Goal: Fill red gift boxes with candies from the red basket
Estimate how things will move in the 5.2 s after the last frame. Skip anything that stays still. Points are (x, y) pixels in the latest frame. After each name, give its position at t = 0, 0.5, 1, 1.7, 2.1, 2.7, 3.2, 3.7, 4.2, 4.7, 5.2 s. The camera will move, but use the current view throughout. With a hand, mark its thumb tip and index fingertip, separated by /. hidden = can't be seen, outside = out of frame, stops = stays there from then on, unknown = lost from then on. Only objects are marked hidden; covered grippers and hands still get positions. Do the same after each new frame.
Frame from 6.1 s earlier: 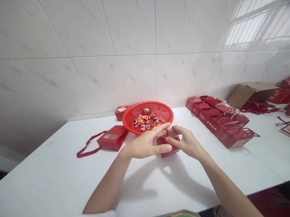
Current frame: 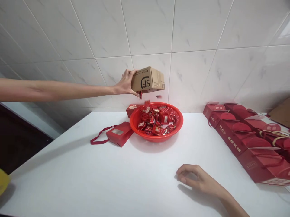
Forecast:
small brown cardboard box: (148, 80) (91, 74) hidden hidden hidden hidden hidden hidden hidden hidden hidden
red gift box with cord handles: hidden hidden hidden (141, 150) (162, 162) (160, 165) (158, 165) stops
red gift box with ribbon handle: hidden hidden hidden (107, 168) (105, 162) (105, 162) (105, 162) (113, 165) (106, 146) (105, 138) (105, 138)
left hand: (141, 96)/(137, 69) (102, 74)/(105, 77) unknown
right hand: (180, 177)/(178, 179) (180, 177)/(178, 179) (181, 178)/(178, 180) (179, 163)/(174, 160) (165, 165)/(158, 163) (176, 165)/(170, 155) (174, 165)/(166, 149) (173, 137)/(169, 134) (162, 117)/(161, 117) (162, 120)/(160, 118) (163, 122)/(159, 113)

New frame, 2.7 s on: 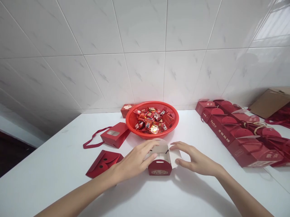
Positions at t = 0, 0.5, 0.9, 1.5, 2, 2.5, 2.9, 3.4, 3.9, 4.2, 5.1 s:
red gift box with ribbon handle: (104, 165) (104, 165) (112, 167) (104, 148) (102, 140) stops
long white wrapped candy: hidden hidden hidden hidden hidden (152, 115) (153, 115) (155, 115) (159, 115) (163, 118) (166, 118)
left hand: (157, 154)/(162, 147) (154, 175)/(152, 141) (112, 179)/(121, 151) (130, 128)/(137, 127) (151, 130)/(154, 123) (155, 116)/(156, 115) (155, 118)/(157, 113) (154, 115)/(153, 113) (150, 128)/(155, 124) (150, 125)/(154, 122) (154, 118)/(155, 114)
right hand: (176, 160)/(169, 151) (173, 160)/(165, 146) (171, 134)/(167, 131) (159, 115)/(157, 116) (158, 118)/(157, 117) (159, 121)/(155, 112) (156, 118)/(156, 111) (159, 113)/(158, 114) (162, 108)/(166, 112) (163, 107)/(165, 112) (162, 106)/(163, 115)

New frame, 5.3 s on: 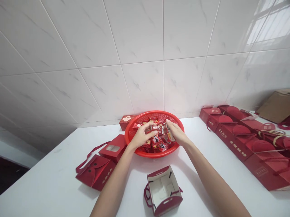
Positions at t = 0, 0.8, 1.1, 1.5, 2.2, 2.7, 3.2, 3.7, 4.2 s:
handful of red wrapped candies: (159, 128) (159, 130) (159, 130) (162, 129) (166, 125) (166, 126) (165, 127) (165, 128) (161, 131)
left hand: (157, 131)/(157, 126) (156, 128)/(157, 126) (157, 129)/(157, 125) (150, 124)/(151, 119) (144, 139)/(147, 134) (141, 138)/(146, 135) (140, 141)/(145, 137) (147, 133)/(149, 127) (152, 130)/(153, 125)
right hand: (165, 119)/(163, 127) (156, 133)/(160, 125) (156, 135)/(156, 127) (158, 129)/(165, 126) (166, 121)/(167, 120) (165, 121)/(166, 120) (164, 123)/(166, 121) (164, 123)/(165, 122) (160, 127)/(162, 125)

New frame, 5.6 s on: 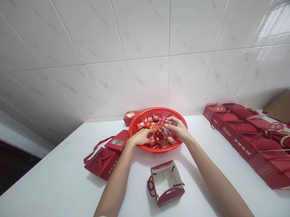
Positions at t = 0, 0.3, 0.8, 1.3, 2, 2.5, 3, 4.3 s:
handful of red wrapped candies: (166, 128) (166, 128) (166, 128) (167, 129) (166, 128) (168, 127) (177, 126) (169, 149)
red and gold wrapped candy: hidden hidden hidden hidden (156, 129) (158, 127) (161, 148) (160, 178)
left hand: (153, 144)/(155, 137) (149, 133)/(151, 132) (150, 144)/(158, 139) (150, 147)/(152, 143) (152, 136)/(157, 136) (157, 130)/(155, 128) (156, 144)/(158, 143) (159, 154)/(161, 155)
right hand: (164, 125)/(167, 121) (165, 124)/(167, 121) (164, 125)/(168, 122) (165, 125)/(167, 122) (165, 124)/(167, 121) (166, 123)/(168, 120) (174, 123)/(176, 117) (164, 155)/(165, 145)

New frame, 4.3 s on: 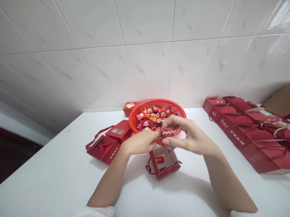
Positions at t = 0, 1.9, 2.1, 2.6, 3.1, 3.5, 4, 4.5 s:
red gift box with cord handles: (164, 163) (167, 175) (169, 172) (168, 164) (165, 168) (167, 170) (168, 170) (171, 166)
handful of red wrapped candies: (168, 136) (165, 171) (169, 172) (169, 162) hidden hidden hidden hidden
left hand: (158, 141)/(160, 142) (155, 160)/(165, 152) (158, 162)/(171, 153) (160, 159)/(165, 142) (160, 159)/(161, 151) (166, 168)/(162, 159) (164, 169)/(165, 161) (166, 165)/(170, 158)
right hand: (163, 140)/(164, 132) (182, 157)/(177, 149) (187, 154)/(181, 148) (179, 160)/(179, 145) (175, 165)/(169, 155) (176, 157)/(174, 147) (179, 156)/(179, 161) (181, 161)/(177, 160)

